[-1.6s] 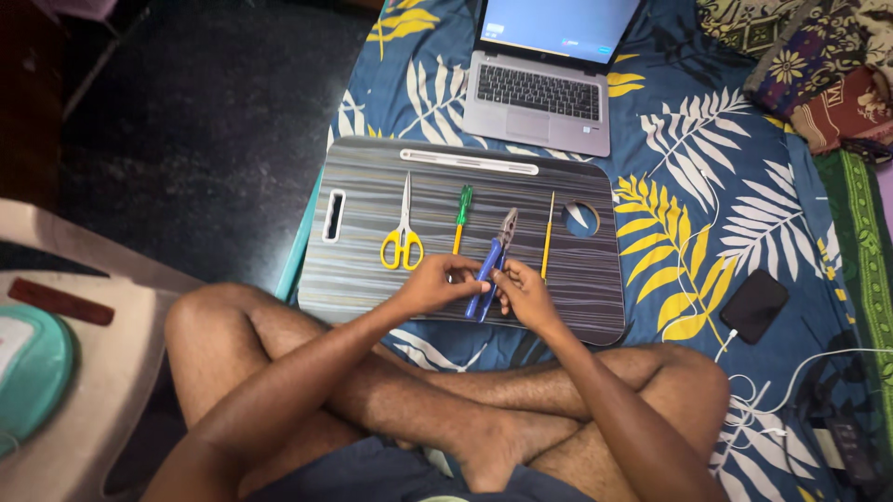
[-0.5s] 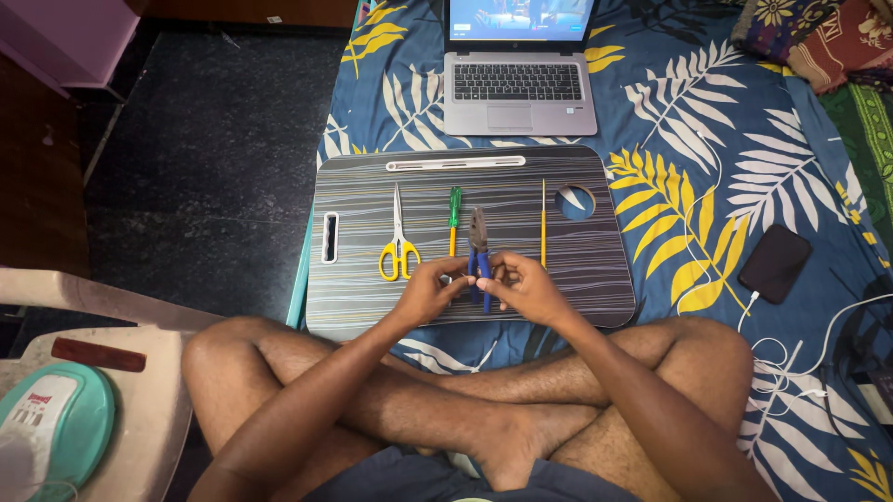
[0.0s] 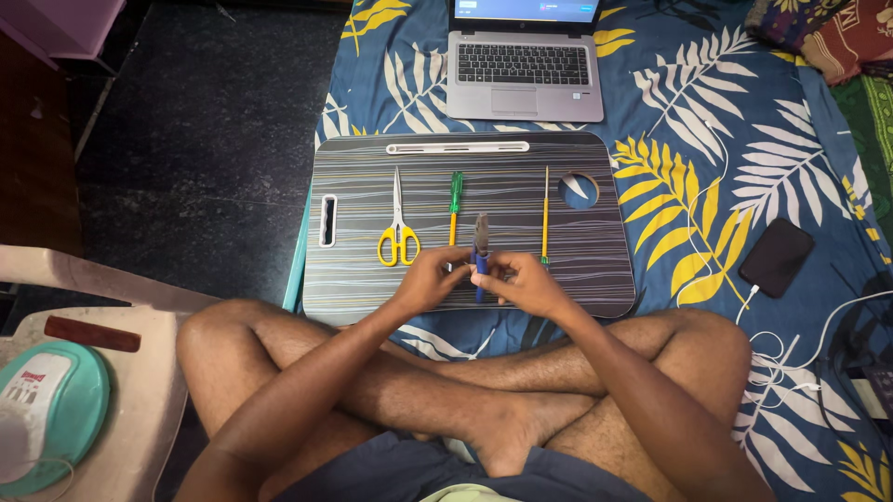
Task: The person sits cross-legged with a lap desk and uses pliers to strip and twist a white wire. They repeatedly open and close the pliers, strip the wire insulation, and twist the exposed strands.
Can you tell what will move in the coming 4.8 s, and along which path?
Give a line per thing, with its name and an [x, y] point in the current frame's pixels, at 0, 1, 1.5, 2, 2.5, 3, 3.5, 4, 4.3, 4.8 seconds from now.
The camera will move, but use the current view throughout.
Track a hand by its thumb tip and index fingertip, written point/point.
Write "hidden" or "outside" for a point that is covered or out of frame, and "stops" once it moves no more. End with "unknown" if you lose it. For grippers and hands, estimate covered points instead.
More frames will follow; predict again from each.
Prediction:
blue-handled pliers: [481, 252] [495, 231] [497, 234] [498, 231] [497, 233] [495, 236] [494, 237] stops
left hand: [471, 269]/[476, 250] [473, 264]/[471, 248] [474, 268]/[472, 253] [474, 269]/[473, 253] [474, 269]/[473, 252] [472, 271]/[472, 254] [477, 278]/[476, 261] [478, 282]/[476, 265] stops
right hand: [475, 281]/[475, 277] [493, 268]/[499, 269] [500, 266]/[507, 269] [502, 263]/[509, 266] [501, 264]/[511, 267] [507, 259]/[518, 265] [490, 268]/[504, 271] [486, 273]/[492, 273] stops

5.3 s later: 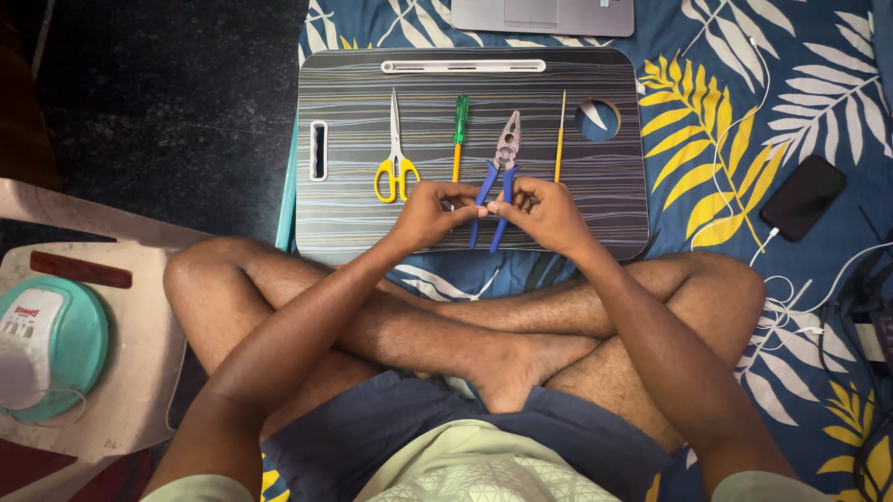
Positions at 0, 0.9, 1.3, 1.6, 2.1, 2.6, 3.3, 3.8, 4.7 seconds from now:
right hand: [492, 207]/[502, 206] [501, 203]/[509, 203] [513, 192]/[524, 196] [503, 203]/[518, 206] [503, 203]/[520, 202] [500, 204]/[517, 203] [511, 193]/[524, 194] [512, 191]/[524, 192] [497, 202]/[510, 201]

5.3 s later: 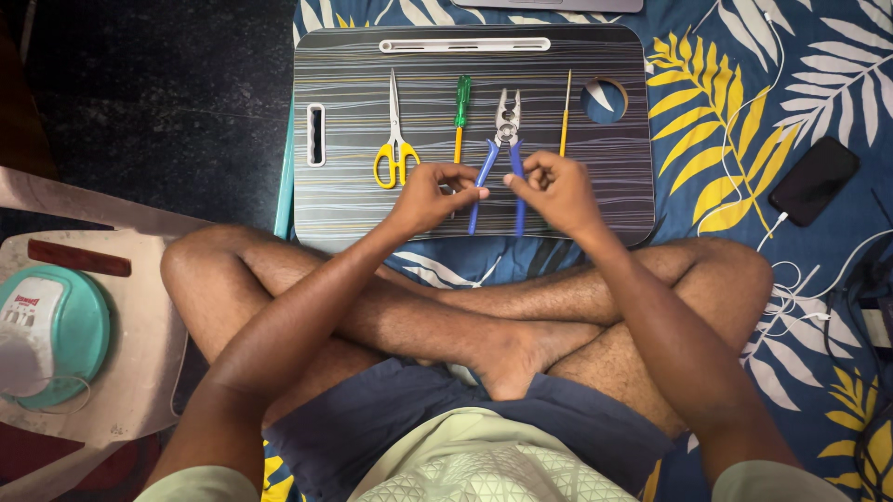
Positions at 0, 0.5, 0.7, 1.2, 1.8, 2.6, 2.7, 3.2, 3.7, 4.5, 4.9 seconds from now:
blue-handled pliers: [505, 142] [502, 140] [490, 145] [656, 135] [633, 83] [605, 95] [606, 94] [552, 105] [554, 107] [551, 114] [509, 132]
left hand: [486, 196]/[481, 178] [487, 187]/[479, 179] [488, 183]/[490, 173] [482, 178]/[484, 177] [478, 176]/[479, 175] [478, 178]/[478, 178] [478, 177]/[477, 177] [502, 214]/[496, 193] [507, 238]/[506, 189] [512, 218]/[511, 193] [500, 202]/[503, 192]
right hand: [509, 179]/[522, 181] [516, 175]/[522, 178] [507, 171]/[495, 177] [616, 146]/[603, 131] [616, 124]/[600, 141] [591, 139]/[563, 148] [592, 137]/[564, 147] [558, 145]/[545, 162] [560, 146]/[548, 162] [564, 142]/[550, 161] [523, 166]/[516, 176]

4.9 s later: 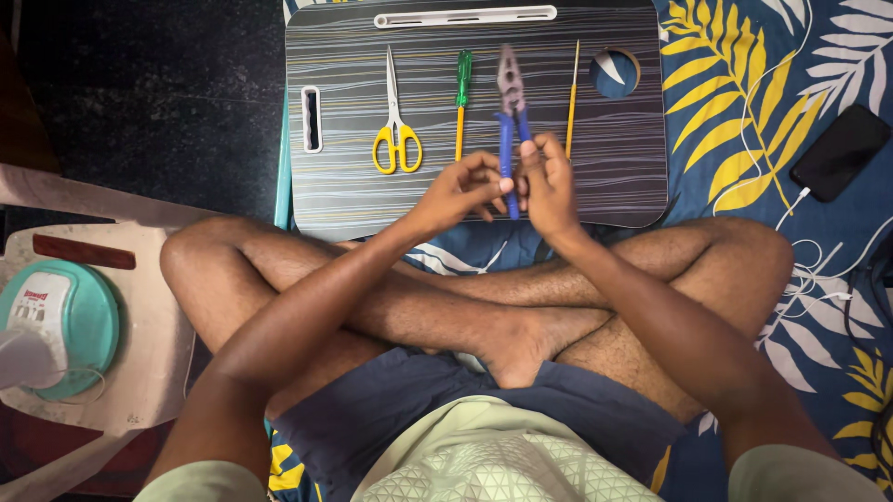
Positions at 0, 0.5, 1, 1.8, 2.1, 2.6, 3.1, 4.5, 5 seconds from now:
blue-handled pliers: [513, 112] [504, 121] [502, 120] [505, 111] [504, 114] [506, 113] [508, 111] [506, 122] [501, 127]
left hand: [505, 186]/[509, 176] [501, 180]/[503, 167] [498, 176]/[498, 165] [483, 163]/[488, 158] [490, 171]/[497, 161] [489, 168]/[493, 158] [481, 164]/[489, 153] [488, 176]/[495, 157] [487, 173]/[490, 152]
right hand: [529, 147]/[522, 158] [516, 150]/[506, 159] [512, 150]/[501, 160] [518, 144]/[510, 154] [512, 149]/[503, 157] [515, 147]/[508, 154] [519, 144]/[518, 144] [504, 163]/[511, 160] [503, 165]/[508, 161]

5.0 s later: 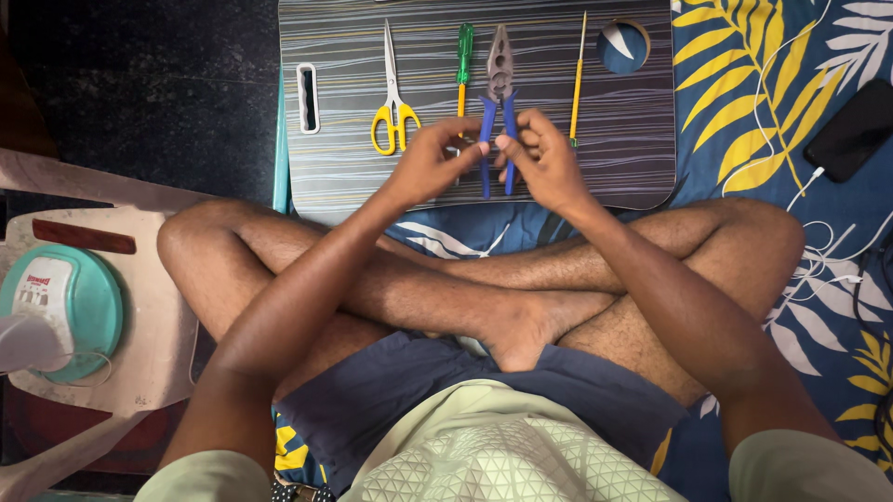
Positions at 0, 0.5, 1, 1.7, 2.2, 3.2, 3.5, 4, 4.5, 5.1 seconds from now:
blue-handled pliers: [498, 99] [456, 140] [465, 148] [472, 150] [473, 149] [471, 152] [467, 151] [468, 154] [460, 147] [459, 147]
left hand: [484, 148]/[487, 126] [446, 106]/[449, 100] [453, 116]/[461, 107] [459, 120]/[466, 113] [461, 120]/[469, 114] [449, 105]/[457, 103] [446, 105]/[453, 102] [446, 107]/[455, 106] [434, 99]/[444, 97] [435, 100]/[444, 101]
right hand: [500, 140]/[506, 135] [467, 179]/[475, 172] [462, 179]/[453, 206] [455, 192]/[486, 208] [456, 194]/[486, 208] [457, 196]/[482, 209] [459, 192]/[475, 208] [459, 193]/[475, 210] [461, 183]/[465, 172] [470, 169]/[482, 190]

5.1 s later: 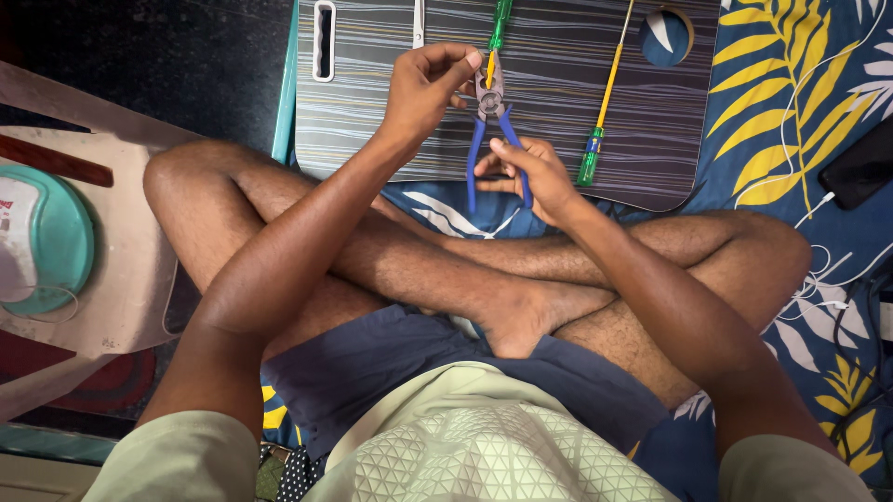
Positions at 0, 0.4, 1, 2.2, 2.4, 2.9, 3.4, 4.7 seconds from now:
right hand: [499, 140]/[507, 166] [501, 141]/[498, 160] [501, 141]/[495, 155] [501, 140]/[495, 154] [503, 140]/[497, 155] [504, 139]/[504, 160] [505, 136]/[498, 150] [500, 138]/[500, 163]

